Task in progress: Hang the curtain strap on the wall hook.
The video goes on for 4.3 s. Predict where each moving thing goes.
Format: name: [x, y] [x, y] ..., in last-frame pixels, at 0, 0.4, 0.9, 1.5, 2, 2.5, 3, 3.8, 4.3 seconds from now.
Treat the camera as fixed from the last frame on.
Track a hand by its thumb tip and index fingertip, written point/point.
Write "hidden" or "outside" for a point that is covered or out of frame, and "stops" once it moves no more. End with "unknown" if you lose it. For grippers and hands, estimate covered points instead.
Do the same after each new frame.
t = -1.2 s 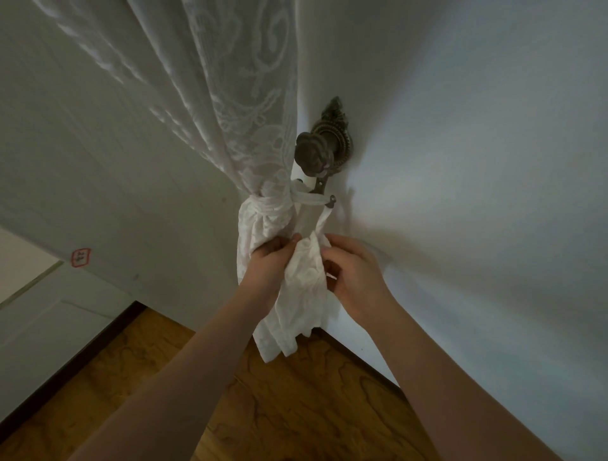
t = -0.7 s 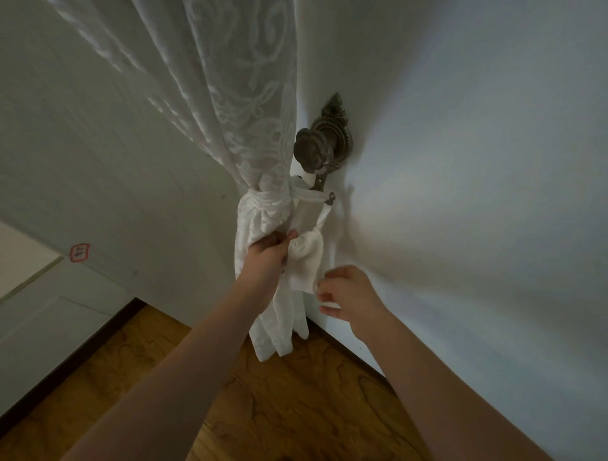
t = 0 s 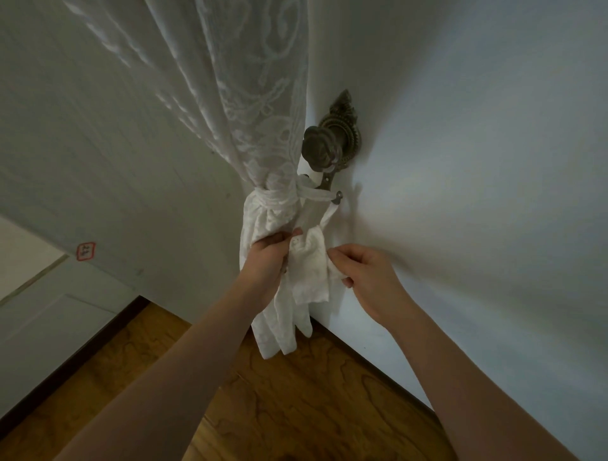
white fabric curtain strap: [311, 257] [312, 250] [312, 246] [322, 238] [318, 228] [323, 214] [316, 204] [321, 218] [322, 209]
left hand: [297, 238]/[303, 232] [301, 237]/[304, 239] [312, 233]/[317, 242] [306, 231]/[311, 251] [302, 190]/[305, 208] [309, 200]/[316, 212] [305, 199]/[315, 207] [308, 220]/[312, 225] [312, 199]/[316, 214]
right hand: [327, 253]/[319, 256] [348, 280]/[345, 285] [306, 247]/[307, 230] [332, 243]/[334, 245] [325, 250]/[317, 266] [325, 216]/[326, 202] [324, 211]/[319, 222] [324, 228]/[318, 238] [334, 206]/[331, 226]

